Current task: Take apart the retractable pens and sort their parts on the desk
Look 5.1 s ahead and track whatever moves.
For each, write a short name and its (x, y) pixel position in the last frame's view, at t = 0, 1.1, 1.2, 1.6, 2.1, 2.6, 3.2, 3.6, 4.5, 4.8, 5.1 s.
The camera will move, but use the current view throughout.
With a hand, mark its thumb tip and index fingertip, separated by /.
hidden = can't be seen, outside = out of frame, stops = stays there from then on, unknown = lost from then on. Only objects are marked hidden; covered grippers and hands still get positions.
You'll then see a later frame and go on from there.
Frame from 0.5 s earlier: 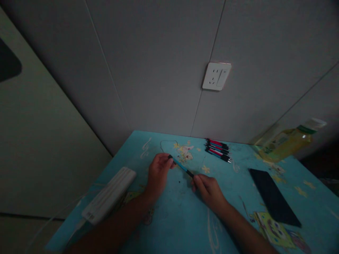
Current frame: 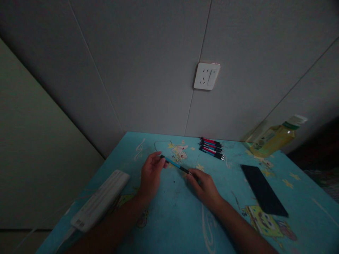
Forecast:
blue retractable pen (barrel): (174, 164) (182, 166) (184, 164) (209, 154) (210, 154) (210, 158) stops
left hand: (164, 159)/(162, 154) (169, 162)/(167, 159) (171, 164)/(170, 158) (177, 176)/(181, 175) (179, 184)/(182, 185) (181, 187)/(182, 190) (181, 190)/(179, 194) stops
right hand: (189, 176)/(186, 177) (197, 167)/(194, 178) (202, 163)/(198, 175) (220, 159)/(219, 162) (224, 161)/(224, 163) (198, 170)/(195, 170) (186, 186)/(184, 190) (186, 187)/(183, 188) stops

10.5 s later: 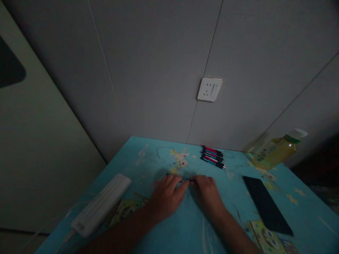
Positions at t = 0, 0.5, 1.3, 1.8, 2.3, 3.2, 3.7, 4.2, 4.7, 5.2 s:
blue retractable pen (barrel): (181, 179) (183, 187) (185, 187) (184, 186) (177, 188) (177, 189) (177, 190) (183, 189) stops
left hand: (183, 190)/(189, 182) (184, 192)/(184, 188) (182, 191)/(185, 188) (182, 188)/(183, 191) (183, 187)/(180, 195) (180, 188)/(183, 185) (180, 190)/(183, 187) (182, 192)/(183, 191) stops
right hand: (195, 182)/(192, 181) (189, 187)/(189, 194) (189, 187)/(186, 190) (190, 188)/(185, 184) (190, 189)/(184, 186) (203, 172)/(201, 170) (203, 173)/(202, 167) (187, 187)/(185, 197) (189, 190)/(183, 189) (188, 191)/(185, 188)

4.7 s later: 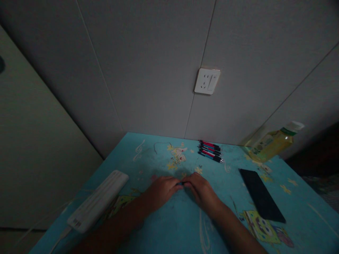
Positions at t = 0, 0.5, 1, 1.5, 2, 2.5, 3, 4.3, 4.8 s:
blue retractable pen (barrel): (179, 183) (180, 182) (180, 183) (180, 184) (177, 183) (173, 181) (170, 180) (172, 185) (167, 179)
black pen grip section: hidden hidden hidden hidden (190, 175) (194, 174) (190, 181) (193, 166) (193, 166)
white ink refill: hidden hidden hidden hidden (181, 176) (176, 169) (176, 172) hidden (175, 170)
left hand: (181, 187)/(180, 186) (178, 187)/(179, 184) (179, 188)/(177, 188) (179, 188)/(179, 186) (172, 181)/(179, 178) (170, 175)/(174, 175) (180, 177)/(180, 181) (181, 180)/(180, 188) (174, 174)/(173, 181)
right hand: (186, 184)/(180, 183) (185, 185)/(183, 182) (184, 185)/(184, 186) (184, 186)/(180, 178) (189, 178)/(186, 174) (191, 176)/(189, 172) (186, 183)/(187, 180) (183, 179)/(180, 178) (185, 177)/(185, 180)

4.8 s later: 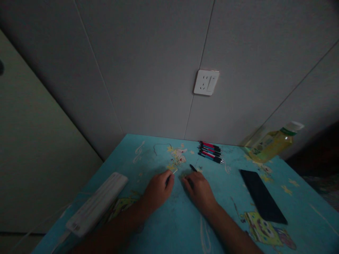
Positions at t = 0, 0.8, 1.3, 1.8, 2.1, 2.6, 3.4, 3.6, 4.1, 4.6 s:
blue retractable pen (barrel): (167, 181) (167, 181) hidden hidden hidden hidden hidden hidden (176, 186) (185, 185)
white ink refill: (175, 171) (173, 173) (180, 179) (190, 173) (189, 178) (186, 184) (176, 174) stops
left hand: (174, 176)/(173, 183) (172, 178)/(171, 182) (178, 183)/(178, 186) (179, 187)/(188, 177) (182, 195)/(191, 189) (185, 202)/(187, 198) (177, 191)/(177, 193) (179, 187)/(184, 187) (172, 181)/(181, 181) (186, 191)/(186, 192)
right hand: (185, 179)/(185, 182) (195, 174)/(193, 170) (183, 180)/(179, 181) (194, 172)/(192, 176) (198, 169)/(197, 175) (191, 172)/(189, 175) (189, 178)/(186, 182) (186, 181)/(184, 186) (180, 193)/(179, 192) (193, 176)/(193, 182)

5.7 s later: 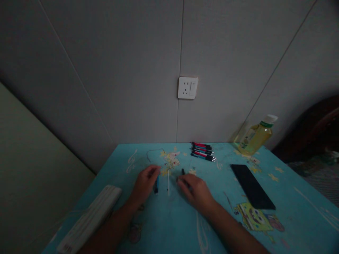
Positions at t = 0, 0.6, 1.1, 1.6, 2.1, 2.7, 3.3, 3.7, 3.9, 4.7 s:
blue retractable pen (barrel): (157, 184) (153, 175) stops
second blue retractable pen: (203, 157) (203, 157) (201, 156) (175, 169) (175, 185) stops
left hand: (160, 170)/(161, 169) (155, 170)/(155, 172) (159, 178)/(159, 178) (170, 183)/(175, 175) (174, 188)/(174, 187) (174, 187)/(176, 188) (174, 189)/(177, 184) stops
right hand: (182, 183)/(179, 179) (213, 162)/(215, 161) (211, 162)/(211, 161) (190, 173)/(188, 172) (181, 181)/(182, 190) (179, 185)/(181, 188) (182, 183)/(182, 187) (181, 185)/(180, 187) (181, 186)/(178, 186) (180, 185)/(178, 183)

